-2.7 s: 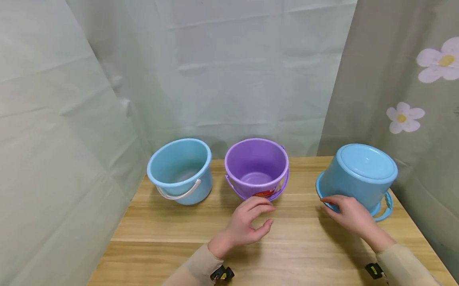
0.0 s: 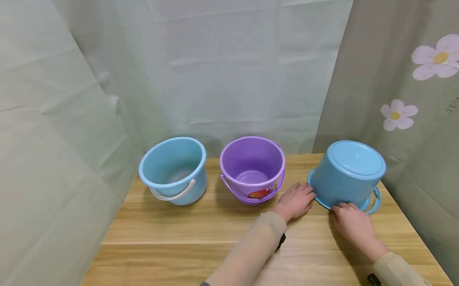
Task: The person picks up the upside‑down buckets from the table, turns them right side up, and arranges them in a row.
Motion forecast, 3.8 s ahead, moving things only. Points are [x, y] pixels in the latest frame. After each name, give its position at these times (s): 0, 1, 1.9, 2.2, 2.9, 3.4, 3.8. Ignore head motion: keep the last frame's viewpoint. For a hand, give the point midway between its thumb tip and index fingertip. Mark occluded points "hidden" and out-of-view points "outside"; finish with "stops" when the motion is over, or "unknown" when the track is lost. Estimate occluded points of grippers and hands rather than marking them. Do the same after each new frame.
blue plastic bucket with blue handle: [347, 176] [337, 173] [334, 171] [333, 171] [334, 165] [339, 158] [343, 155]
left hand: [306, 201] [302, 200] [299, 197] [301, 199] [304, 195] [313, 186] [321, 175]
right hand: [328, 216] [331, 213] [329, 211] [332, 212] [339, 205] [354, 194] [367, 181]

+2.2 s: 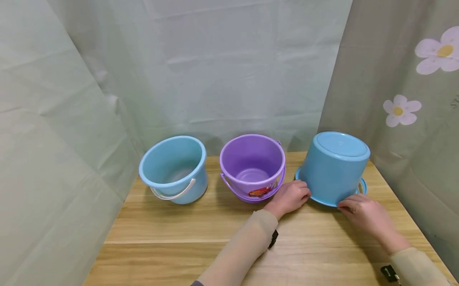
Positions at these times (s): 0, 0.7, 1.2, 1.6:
blue plastic bucket with blue handle: [334, 168] [335, 163] [340, 155] [344, 153]
left hand: [302, 197] [305, 193] [314, 184] [322, 173]
right hand: [334, 210] [340, 203] [355, 192] [368, 180]

